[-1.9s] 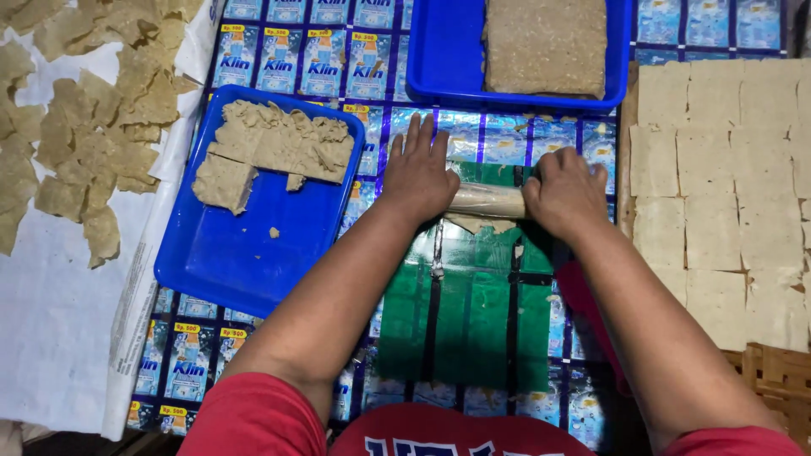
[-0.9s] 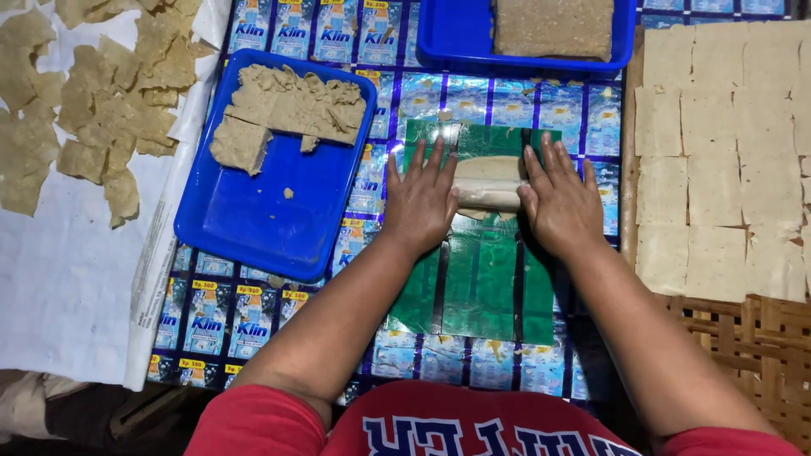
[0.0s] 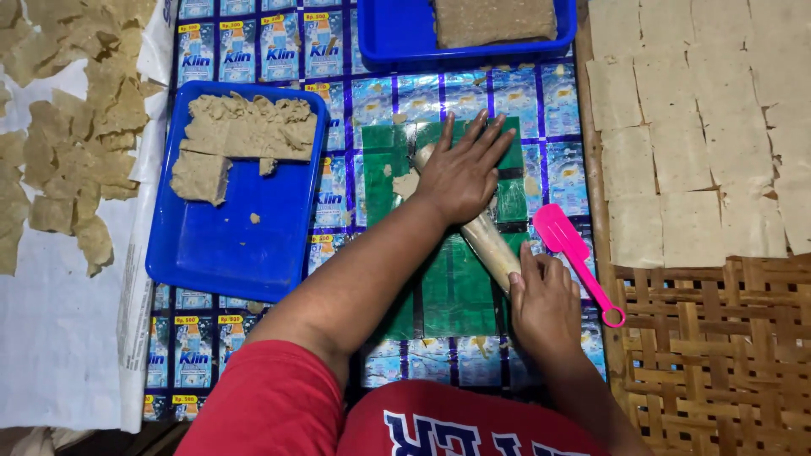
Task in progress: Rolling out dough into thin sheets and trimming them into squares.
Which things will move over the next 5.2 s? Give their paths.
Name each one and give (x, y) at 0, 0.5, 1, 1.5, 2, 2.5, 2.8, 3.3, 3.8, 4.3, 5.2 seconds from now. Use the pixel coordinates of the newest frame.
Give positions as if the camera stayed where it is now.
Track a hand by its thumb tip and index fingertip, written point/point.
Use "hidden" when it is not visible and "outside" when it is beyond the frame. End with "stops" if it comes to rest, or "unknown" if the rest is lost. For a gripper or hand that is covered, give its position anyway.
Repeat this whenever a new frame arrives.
wooden rolling pin: (476, 225) (450, 172) (440, 191) (443, 212) (446, 169) (441, 189) (441, 204) (438, 190) (443, 168) (438, 213) (438, 161)
left hand: (495, 169)/(513, 132) (412, 142)/(394, 97) (401, 176)/(394, 144) (408, 222)/(400, 187) (398, 128)/(380, 88) (400, 177)/(394, 147) (403, 214)/(398, 179) (404, 172)/(395, 139) (395, 140)/(378, 91) (404, 244)/(398, 208) (396, 130)/(378, 96)
right hand: (512, 277)/(524, 245) (487, 190)/(484, 154) (472, 172)/(484, 138) (475, 224)/(494, 182) (474, 119)/(487, 79) (473, 172)/(488, 139) (477, 213)/(495, 169) (468, 174)/(495, 137) (466, 123)/(483, 82) (472, 228)/(488, 181) (456, 111)/(475, 71)

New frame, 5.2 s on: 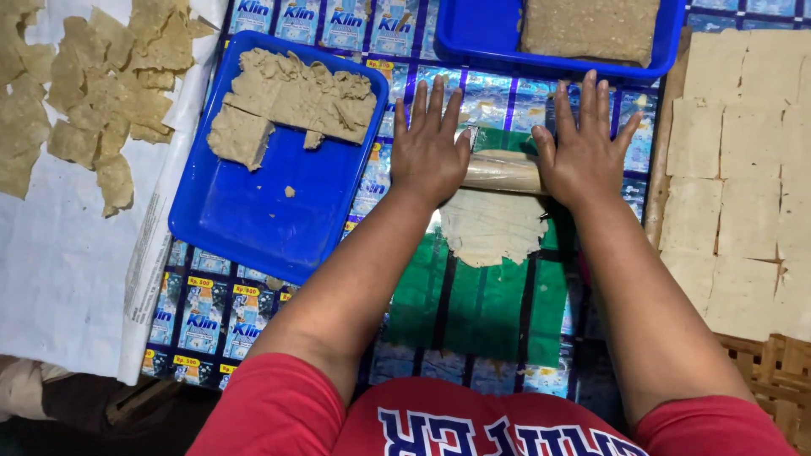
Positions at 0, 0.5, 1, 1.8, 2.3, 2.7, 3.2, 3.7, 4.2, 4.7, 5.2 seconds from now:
wooden rolling pin: (502, 174) (495, 226) (499, 203) (501, 208) (485, 177) (432, 153) stops
pink plastic spatula: (629, 311) (629, 311) (629, 311) (629, 311) (631, 284) (584, 305) (569, 300) (568, 260) (566, 222) (482, 297) (471, 275)
left hand: (466, 133)/(452, 91) (454, 243)/(453, 203) (465, 209)/(458, 168) (464, 224)/(465, 185) (457, 231)/(434, 207) (441, 216)/(423, 172) (457, 232)/(451, 197) (456, 231)/(451, 198) (455, 232)/(449, 201) (454, 237)/(447, 203) (452, 239)/(445, 203)
right hand: (538, 126)/(566, 85) (522, 247)/(554, 202) (526, 213)/(562, 170) (529, 220)/(557, 177) (620, 287)/(630, 256) (562, 282)/(572, 285) (555, 270)/(563, 271) (559, 239)/(568, 238) (563, 204)/(570, 207) (488, 275)/(501, 267) (486, 257)/(497, 252)

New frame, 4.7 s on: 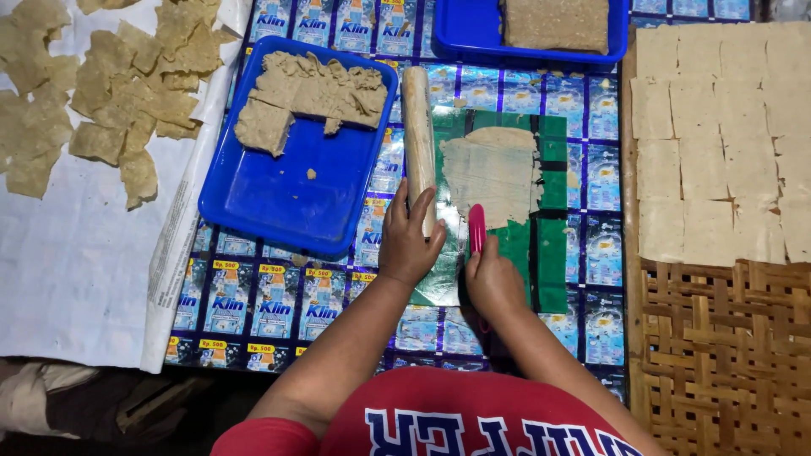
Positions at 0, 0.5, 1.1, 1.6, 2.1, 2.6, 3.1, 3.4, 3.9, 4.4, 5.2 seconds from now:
pink plastic spatula: (478, 256) (472, 240) (477, 187) (628, 185) (601, 160) (558, 152) (541, 152) (610, 196) (589, 203) (553, 202) (566, 238)
right hand: (475, 257)/(485, 250) (471, 241)/(480, 237) (476, 183)/(486, 180) (610, 180)/(612, 182) (580, 170)/(581, 170) (536, 159)/(541, 160) (520, 157)/(523, 154) (590, 196)/(592, 196) (569, 207)/(568, 207) (536, 205)/(537, 205) (559, 232)/(566, 247)

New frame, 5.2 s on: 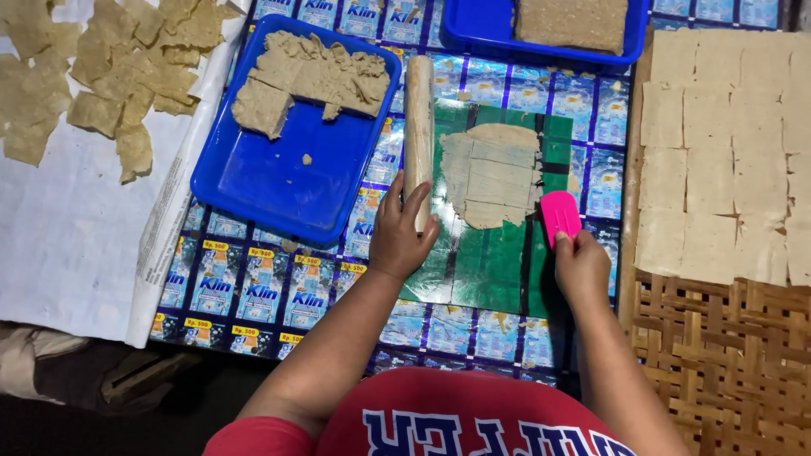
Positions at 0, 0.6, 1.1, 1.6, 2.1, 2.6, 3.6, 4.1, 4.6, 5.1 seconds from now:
pink plastic spatula: (569, 244) (528, 255) (541, 253) (577, 249) (539, 245) (543, 235) (516, 239) (543, 238) (547, 214) (580, 222)
left hand: (433, 215)/(431, 183) (435, 216)/(430, 183) (434, 216)/(428, 185) (435, 218)/(430, 185) (435, 218)/(431, 187) (434, 219)/(430, 188) (437, 219)/(431, 187) (454, 234)/(455, 198) (471, 239)/(487, 227) (453, 229)/(445, 213)
right hand: (562, 238)/(568, 254) (518, 251)/(525, 259) (538, 260)/(541, 248) (571, 253)/(568, 233) (535, 247)/(545, 253) (539, 238)/(548, 237) (509, 245)/(514, 242) (540, 251)/(537, 222) (544, 221)/(549, 221) (576, 230)/(577, 208)

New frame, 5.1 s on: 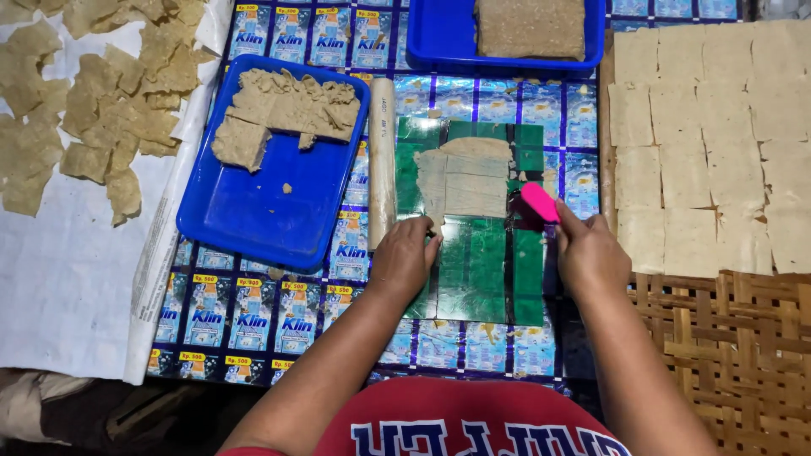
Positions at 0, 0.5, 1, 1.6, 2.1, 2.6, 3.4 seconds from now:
pink plastic spatula: (564, 224) (548, 230) (553, 231) (520, 191) (506, 181) (531, 169) (540, 204)
cut dough square: (476, 186) (475, 183) (484, 193) (475, 183) (471, 190) (441, 193) (518, 230)
left hand: (438, 240)/(430, 225) (502, 244)/(485, 192) (473, 192)/(472, 179) (461, 188)/(466, 173) (464, 193)/(473, 176) (441, 176)/(440, 164) (528, 222)/(524, 211)
right hand: (559, 232)/(560, 210) (527, 216)/(525, 214) (553, 234)/(533, 224) (501, 200)/(496, 189) (482, 194)/(486, 190) (511, 189)/(526, 168) (537, 219)/(534, 209)

